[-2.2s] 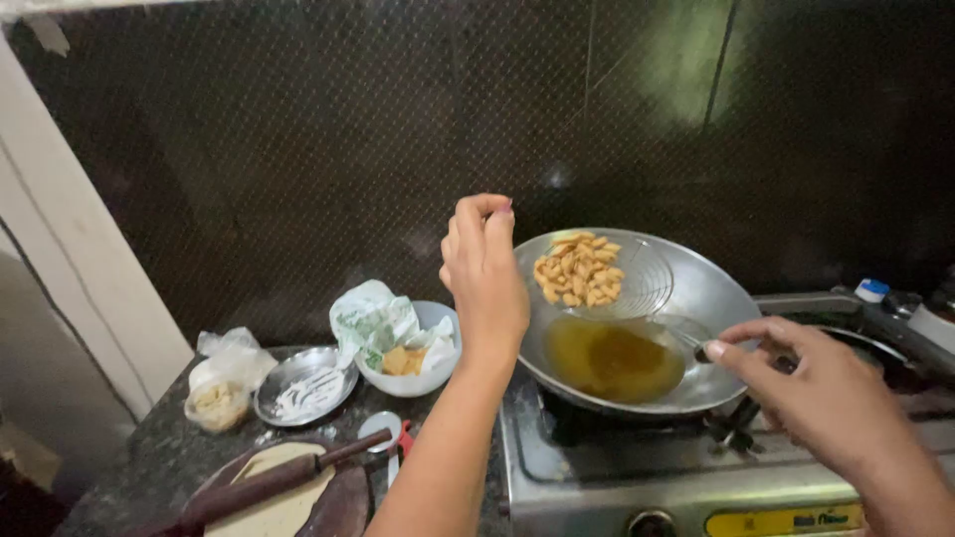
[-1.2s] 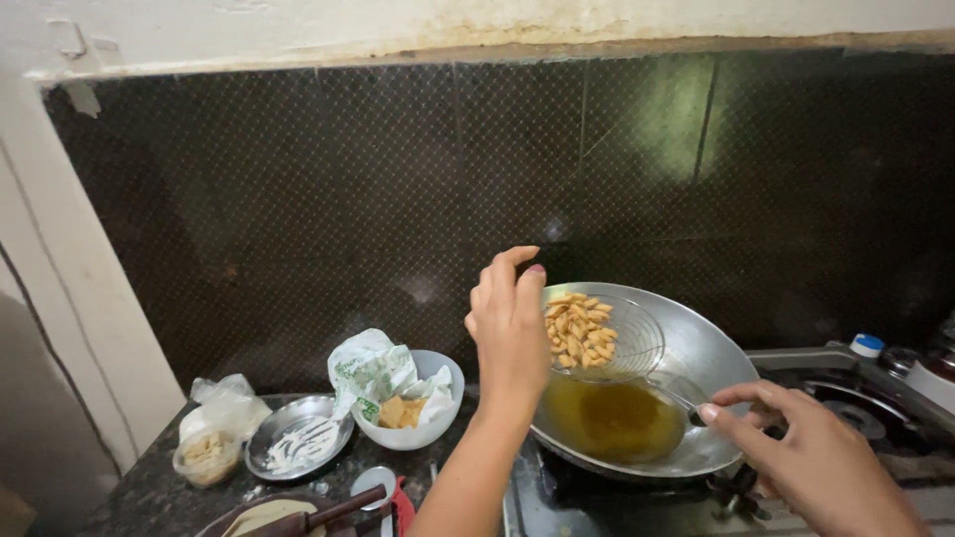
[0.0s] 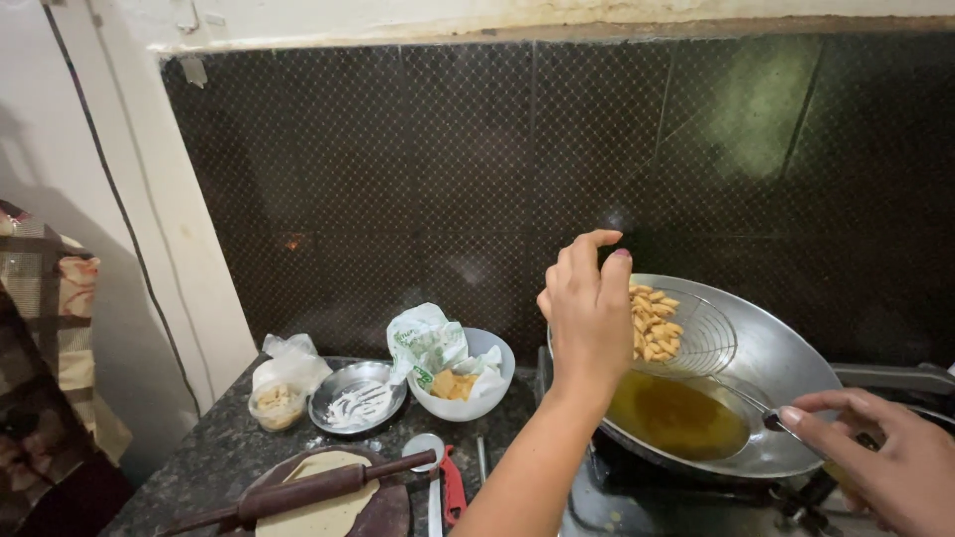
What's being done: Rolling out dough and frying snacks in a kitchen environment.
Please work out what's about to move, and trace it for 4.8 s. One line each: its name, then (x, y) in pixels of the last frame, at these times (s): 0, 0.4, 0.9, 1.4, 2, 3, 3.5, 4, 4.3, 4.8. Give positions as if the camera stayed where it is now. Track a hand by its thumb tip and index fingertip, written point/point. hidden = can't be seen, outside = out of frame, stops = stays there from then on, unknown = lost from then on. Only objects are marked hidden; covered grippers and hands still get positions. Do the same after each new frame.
batch of golden fried snacks: (652, 322) (654, 321) (652, 323) (653, 323) (655, 318) (645, 325) (640, 324) (633, 329) (637, 325) (639, 323)
left hand: (620, 258)/(613, 240) (620, 262)/(615, 246) (619, 266)/(612, 247) (623, 273)/(607, 244) (629, 270)/(613, 239) (575, 275)/(583, 262) (557, 282)/(566, 276) stops
right hand: (789, 416)/(813, 419) (790, 417)/(816, 417) (789, 413)/(815, 416) (791, 419)/(815, 418) (796, 415)/(822, 418) (799, 443)/(814, 430) (795, 456)/(807, 430) (790, 459)/(793, 441) (799, 463)/(803, 445) (800, 458)/(806, 438)

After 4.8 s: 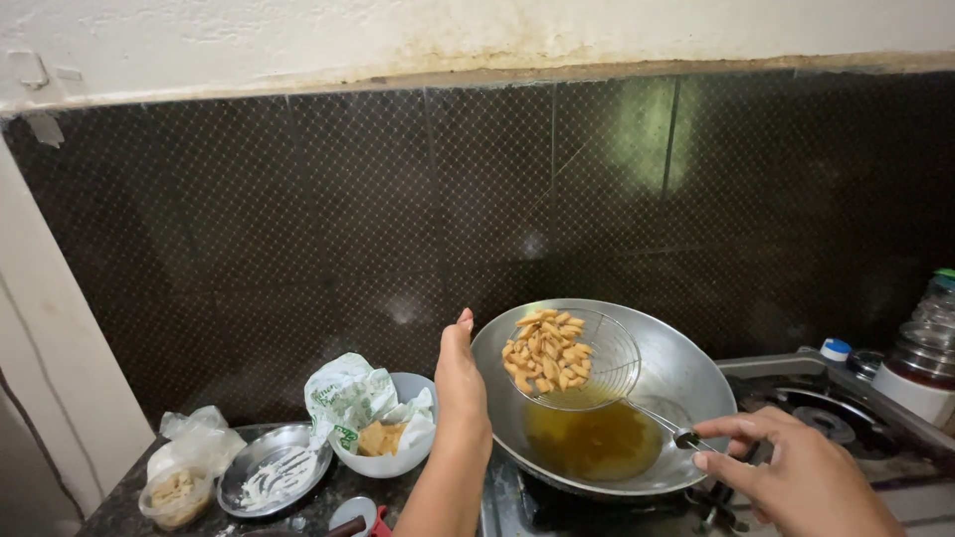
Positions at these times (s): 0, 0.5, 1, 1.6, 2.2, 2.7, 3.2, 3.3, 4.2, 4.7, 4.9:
wire skimmer with yellow handle: (616, 389) (615, 387) (614, 387) (615, 386) (615, 386) (615, 387) (619, 377) (619, 373) (406, 399) (408, 391) (412, 380)
batch of golden fried snacks: (548, 351) (545, 348) (544, 348) (545, 347) (544, 347) (545, 348) (548, 338) (553, 332) (396, 377) (389, 426) (389, 426)
left hand: (458, 325)/(467, 314) (457, 327)/(466, 315) (456, 325)/(467, 312) (461, 323)/(465, 311) (459, 322)/(465, 310) (460, 324)/(463, 310) (448, 333)/(458, 319) (439, 340)/(451, 326) (281, 388)/(305, 376) (285, 394)/(311, 383) (287, 397)/(316, 387)
right hand: (699, 462)/(703, 440) (695, 460)/(703, 439) (693, 459)/(698, 438) (695, 457)/(703, 437) (696, 458)/(700, 437) (696, 458)/(700, 437) (701, 449)/(701, 425) (700, 448)/(706, 429) (434, 439)/(437, 419) (449, 436)/(442, 412) (444, 435)/(447, 414)

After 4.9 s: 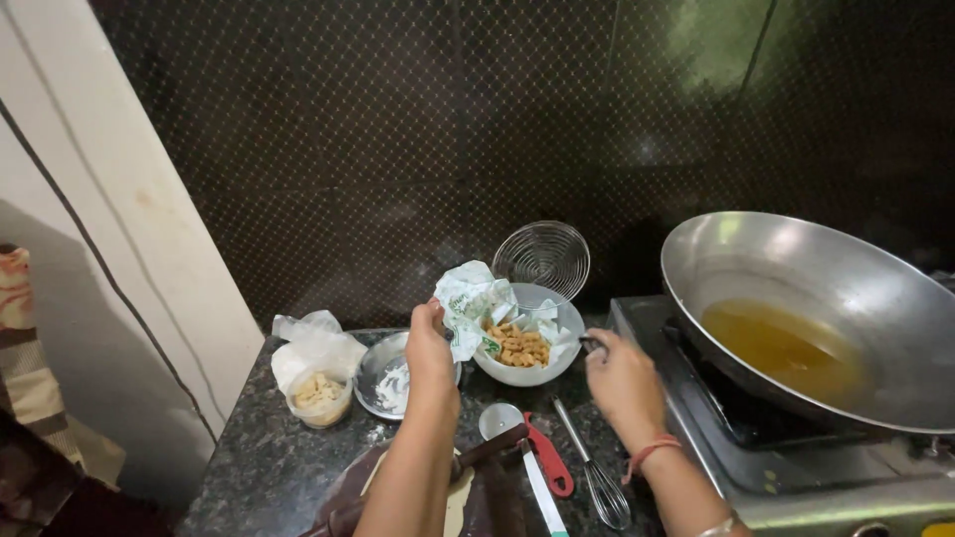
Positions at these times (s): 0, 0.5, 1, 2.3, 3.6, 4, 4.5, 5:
wire skimmer with yellow handle: (558, 294) (539, 352) stops
black stove knob: hidden outside outside (856, 504) (863, 498) stops
left hand: (427, 307)/(444, 298) (462, 342)/(476, 335) (576, 370)/(595, 364) (825, 461)/(824, 471) (813, 441)/(820, 453) (822, 444)/(827, 461) (834, 451)/(837, 472) (837, 455)/(843, 471)
right hand: (598, 351)/(598, 330) (541, 400)/(557, 364) (602, 413)/(604, 373) (867, 520)/(869, 508) (867, 494)/(866, 494) (873, 496)/(872, 495) (872, 502)/(871, 500) (884, 512)/(873, 505)

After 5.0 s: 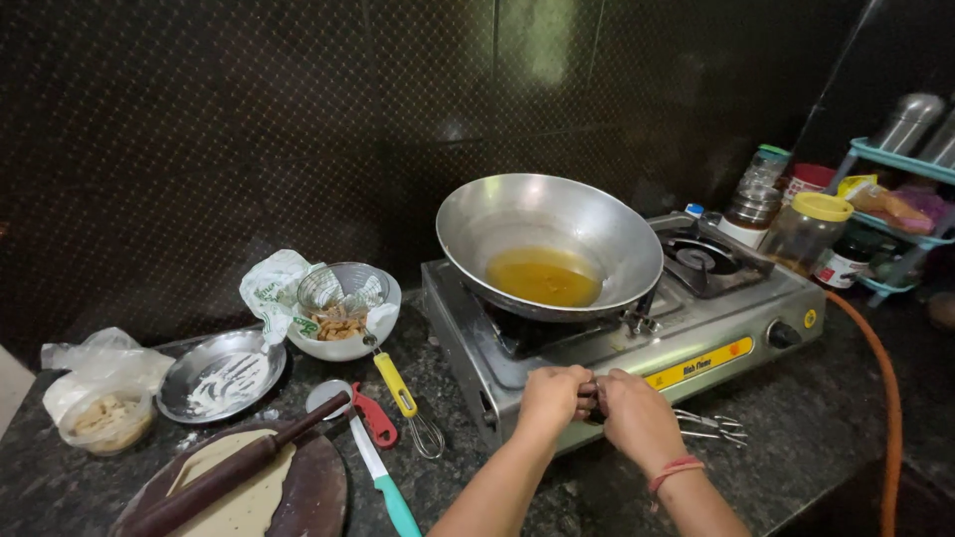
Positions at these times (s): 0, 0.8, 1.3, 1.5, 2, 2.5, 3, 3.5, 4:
dark wooden rolling pin: (200, 491) (200, 491) (200, 491) (200, 491) (200, 491) (200, 491) (215, 508) (223, 478) (210, 499)
black stove knob: (598, 403) (596, 406) (596, 409) (596, 416) (593, 441) hidden hidden hidden hidden
left hand: (585, 371)/(591, 382) (586, 373)/(592, 384) (583, 375)/(590, 386) (573, 373)/(583, 376) (472, 324)/(498, 330) (252, 352)/(289, 351) outside (89, 471)/(85, 490) (65, 523)/outside
right hand: (615, 406)/(609, 402) (611, 404)/(607, 405) (611, 406)/(608, 405) (606, 416)/(608, 409) (602, 305)/(594, 298) (389, 311)/(398, 314) (257, 452)/(274, 443) (268, 404)/(284, 405) (267, 434)/(280, 434)

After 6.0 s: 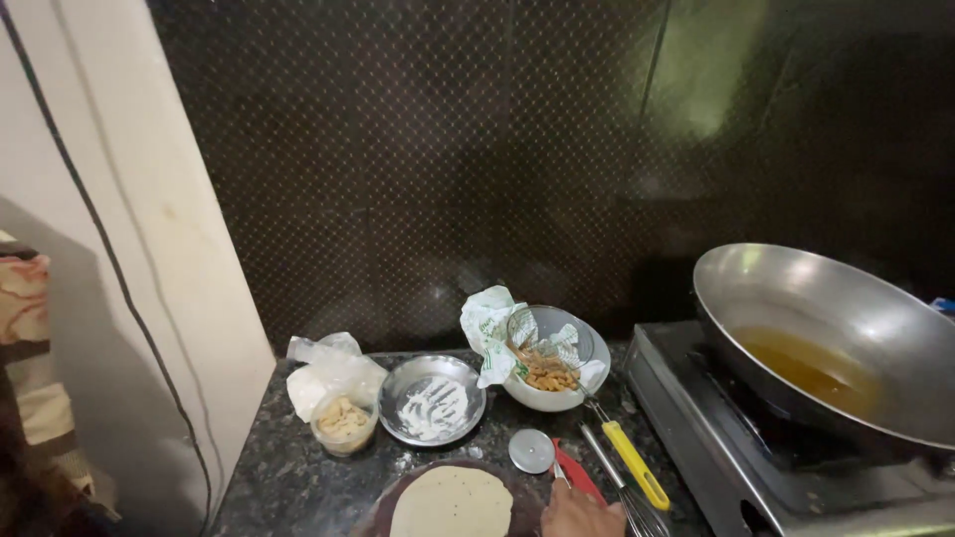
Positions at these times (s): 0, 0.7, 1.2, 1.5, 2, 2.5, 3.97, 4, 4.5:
dark wooden rolling pin: hidden hidden outside outside (449, 518) outside outside outside (463, 493)
flat sheet of dough: (452, 507) (448, 513) outside stops
right hand: (550, 507)/(560, 488) (476, 481)/(477, 476) (557, 514)/(565, 512) (515, 456)/(519, 453) (499, 449)/(511, 449) outside/(543, 533) (569, 503)/(573, 493) (565, 496)/(570, 485) (525, 421)/(528, 416)

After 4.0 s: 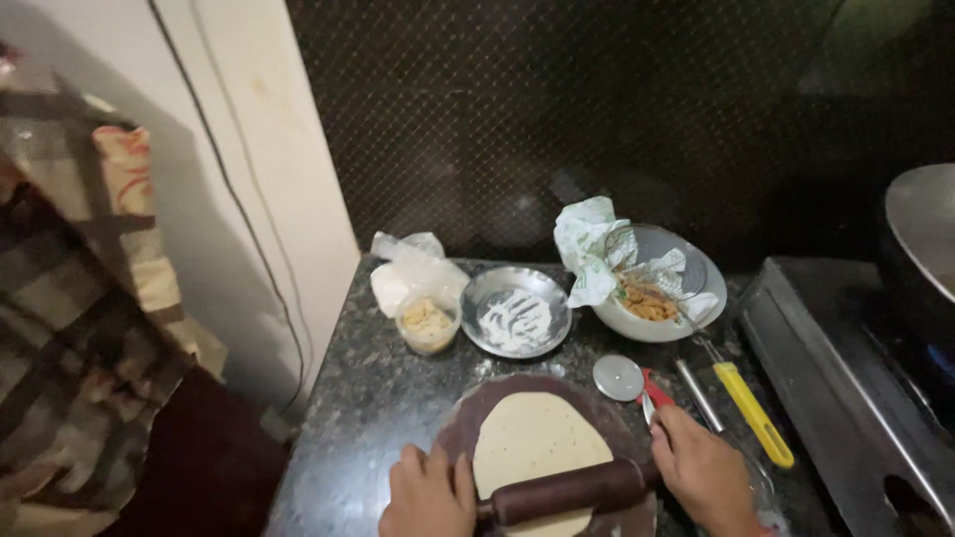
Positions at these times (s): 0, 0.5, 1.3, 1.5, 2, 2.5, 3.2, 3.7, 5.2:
dark wooden rolling pin: (566, 494) (544, 414) (566, 516) outside (514, 451) (513, 457) (548, 533) outside (506, 429)
left hand: (469, 463)/(452, 457) (454, 357)/(436, 362) (467, 501)/(447, 486) (449, 532)/outside (401, 415)/(394, 437) (416, 426)/(396, 437) (454, 517)/outside (474, 514)/outside (417, 396)/(406, 409)
right hand: (655, 433)/(660, 423) (616, 350)/(619, 346) (677, 487)/(675, 483) (665, 498)/(666, 483) (578, 381)/(583, 371) (584, 397)/(596, 385) (640, 467)/(645, 462) (560, 425)/(567, 412) (563, 366)/(581, 365)

